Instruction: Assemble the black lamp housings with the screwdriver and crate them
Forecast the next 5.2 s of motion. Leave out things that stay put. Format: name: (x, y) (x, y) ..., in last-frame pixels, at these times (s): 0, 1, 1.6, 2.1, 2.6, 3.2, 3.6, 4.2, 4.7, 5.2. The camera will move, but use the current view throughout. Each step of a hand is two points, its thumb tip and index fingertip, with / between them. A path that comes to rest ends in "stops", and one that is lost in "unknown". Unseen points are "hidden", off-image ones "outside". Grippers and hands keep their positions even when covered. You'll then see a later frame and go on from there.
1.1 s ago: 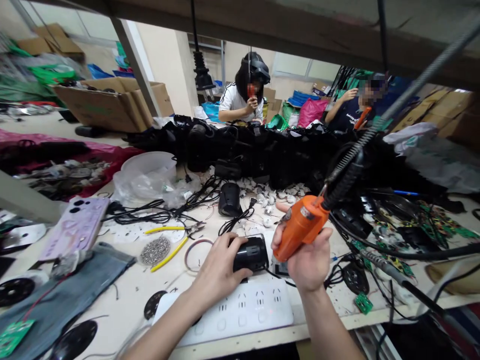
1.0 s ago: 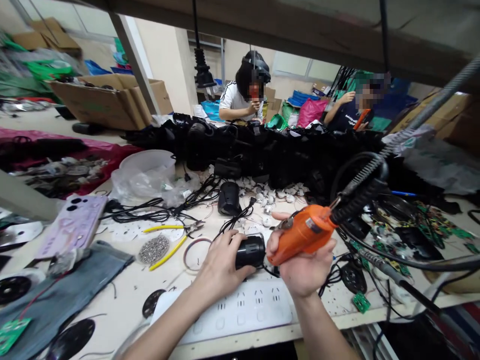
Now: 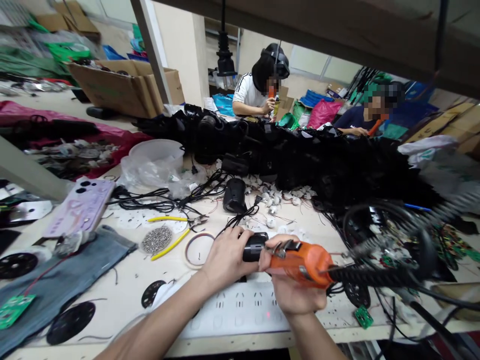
orange electric screwdriver: (301, 264) (290, 220) (258, 224) (234, 221) (243, 230) hidden hidden (355, 221) (381, 231) (381, 231)
black lamp housing with power cord: (253, 248) (255, 253) (239, 255) (235, 251) (235, 253) (235, 252) (232, 255) (249, 255) (253, 251) (252, 249)
curved black housing cover: (254, 245) (255, 249) (237, 254) (231, 249) (231, 254) (231, 253) (229, 255) (248, 255) (251, 251) (249, 249)
left hand: (257, 258)/(255, 239) (261, 272)/(260, 239) (239, 272)/(239, 233) (240, 265)/(235, 237) (242, 267)/(237, 240) (242, 270)/(236, 247) (242, 266)/(234, 256) (241, 276)/(236, 244) (243, 277)/(242, 246) (245, 272)/(241, 241)
right hand: (320, 278)/(272, 245) (311, 228)/(274, 214) (292, 223)/(248, 210) (269, 224)/(236, 211) (269, 227)/(236, 212) (291, 272)/(247, 254) (283, 258)/(239, 242) (365, 212)/(348, 210) (240, 266)/(262, 234) (246, 259)/(261, 230)

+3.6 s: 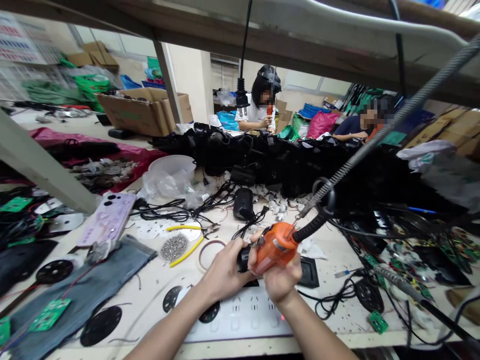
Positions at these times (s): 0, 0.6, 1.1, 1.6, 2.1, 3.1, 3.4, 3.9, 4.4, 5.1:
orange electric screwdriver: (275, 248) (352, 218) (370, 220) stops
black lamp housing with power cord: (245, 259) (260, 259) (264, 256) (263, 254) (264, 255) (262, 257) (262, 256) (259, 253) (256, 256) (252, 241)
curved black housing cover: (245, 256) (260, 255) (264, 252) (262, 251) (264, 252) (302, 224) (302, 229) stops
small motor module with round white plate: hidden hidden hidden hidden hidden (264, 253) (263, 253) (261, 250) (257, 254) (254, 235)
left hand: (254, 270)/(247, 260) (255, 279)/(248, 249) (256, 281)/(254, 251) (257, 277)/(252, 246) (260, 277)/(252, 251) (260, 277)/(251, 249) (259, 276)/(249, 248) (257, 275)/(244, 248) (257, 283)/(240, 251) (240, 216)/(261, 226)
right hand: (295, 251)/(256, 241) (366, 214)/(351, 213) (253, 270)/(271, 239) (258, 264)/(270, 235) (259, 265)/(271, 234) (294, 229)/(308, 216) (297, 234)/(298, 226) (280, 248)/(276, 239) (273, 256)/(275, 245) (269, 226)/(265, 222)

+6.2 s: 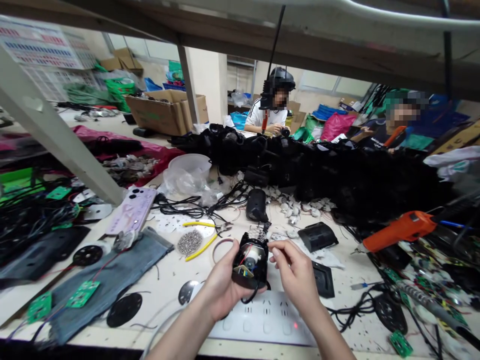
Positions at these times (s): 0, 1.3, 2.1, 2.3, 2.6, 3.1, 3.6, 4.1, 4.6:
black lamp housing with power cord: (251, 263) (255, 264) (257, 265) (258, 265) (260, 265) (261, 267) (260, 269) (264, 271) (266, 267)
small motor module with round white plate: (253, 257) (257, 257) (260, 257) (261, 257) (263, 258) (263, 259) (262, 259) (266, 260) (268, 257)
left hand: (240, 240)/(257, 252) (246, 242)/(261, 253) (248, 242)/(263, 253) (249, 242)/(264, 253) (251, 242)/(266, 254) (253, 244)/(266, 254) (263, 242)/(269, 256) (264, 244)/(272, 258) (262, 238)/(273, 252)
right hand: (275, 249)/(266, 249) (270, 251)/(267, 257) (275, 253)/(270, 259) (276, 254)/(273, 263) (277, 255)/(275, 263) (276, 257)/(276, 267) (279, 260)/(272, 265) (283, 258)/(273, 260) (282, 254)/(277, 255)

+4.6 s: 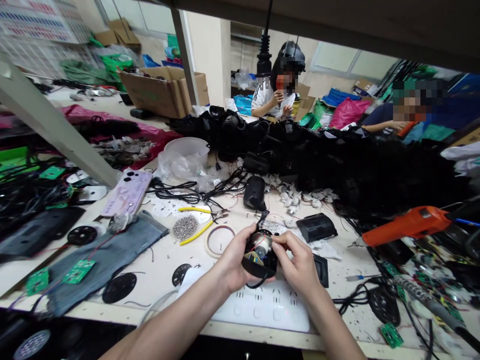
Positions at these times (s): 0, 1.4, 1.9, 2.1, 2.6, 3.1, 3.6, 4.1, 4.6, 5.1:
black lamp housing with power cord: (259, 256) (259, 257) (261, 258) (261, 255) (262, 255) (261, 250) (255, 249) (245, 251) (241, 251) (250, 248)
small motor module with round white plate: (262, 246) (262, 247) (263, 248) (264, 246) (264, 245) (266, 249) (254, 254) (243, 260) (239, 263) (249, 254)
left hand: (257, 227)/(268, 241) (258, 234)/(268, 243) (260, 229)/(269, 242) (251, 222)/(269, 240) (258, 223)/(274, 241) (263, 241)/(260, 228) (257, 257)/(249, 224) (232, 263)/(249, 240) (227, 265)/(253, 234) (244, 257)/(243, 220)
right hand: (277, 244)/(272, 245) (277, 246)/(276, 257) (279, 246)/(273, 252) (282, 245)/(272, 246) (284, 243)/(273, 243) (276, 258)/(273, 259) (273, 264)/(262, 264) (255, 272)/(250, 269) (250, 274)/(244, 270) (270, 262)/(258, 258)

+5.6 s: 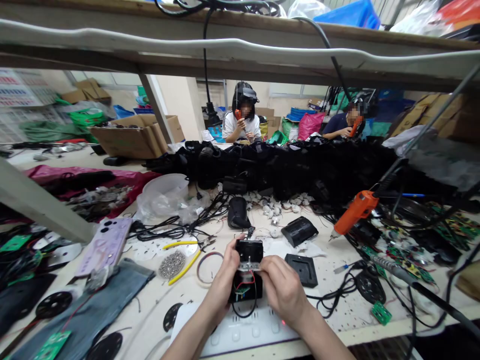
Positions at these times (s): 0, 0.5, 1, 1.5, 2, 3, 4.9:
orange electric screwdriver: (355, 212) (355, 212) (355, 212) (353, 213) (363, 237) (351, 238) (389, 260)
black lamp housing with power cord: (247, 267) (248, 248) (262, 255) stops
small motor module with round white plate: (249, 266) (302, 261) (307, 269) stops
black perforated disc: hidden (302, 256) (307, 267) (305, 270) (305, 268) (305, 269) (223, 312)
left hand: (239, 250)/(242, 237) (253, 240)/(247, 230) (301, 276)/(302, 246) (307, 285)/(306, 267) (307, 282)/(302, 268) (309, 285)/(302, 268) (233, 324)/(232, 295)
right hand: (267, 269)/(258, 274) (316, 273)/(306, 274) (345, 250)/(353, 240) (333, 218)/(344, 205) (395, 236)/(330, 221) (380, 243)/(322, 227) (423, 271)/(352, 244)

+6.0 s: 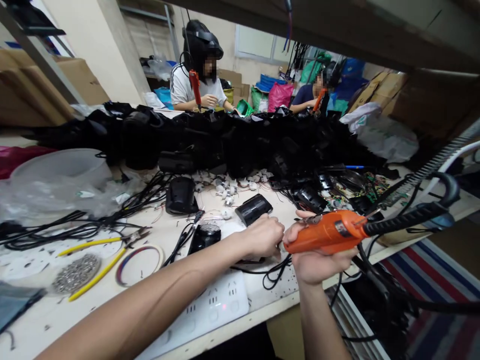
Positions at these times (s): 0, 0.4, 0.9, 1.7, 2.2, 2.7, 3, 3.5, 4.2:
orange electric screwdriver: (325, 233) (327, 235) (327, 255) (324, 250) (324, 251) (325, 254) (323, 251) (324, 252) (322, 248)
left hand: (281, 254)/(276, 250) (279, 244)/(274, 243) (259, 272)/(259, 252) (250, 265)/(260, 225) (253, 262)/(263, 228) (257, 260)/(248, 246) (250, 262)/(253, 240) (256, 259)/(251, 242) (255, 247)/(253, 238)
right hand: (362, 248)/(302, 217) (358, 246)/(305, 219) (358, 269)/(302, 233) (357, 266)/(300, 232) (355, 265)/(302, 234) (357, 269)/(302, 235) (354, 269)/(301, 235) (356, 266)/(302, 234) (349, 260)/(299, 231)

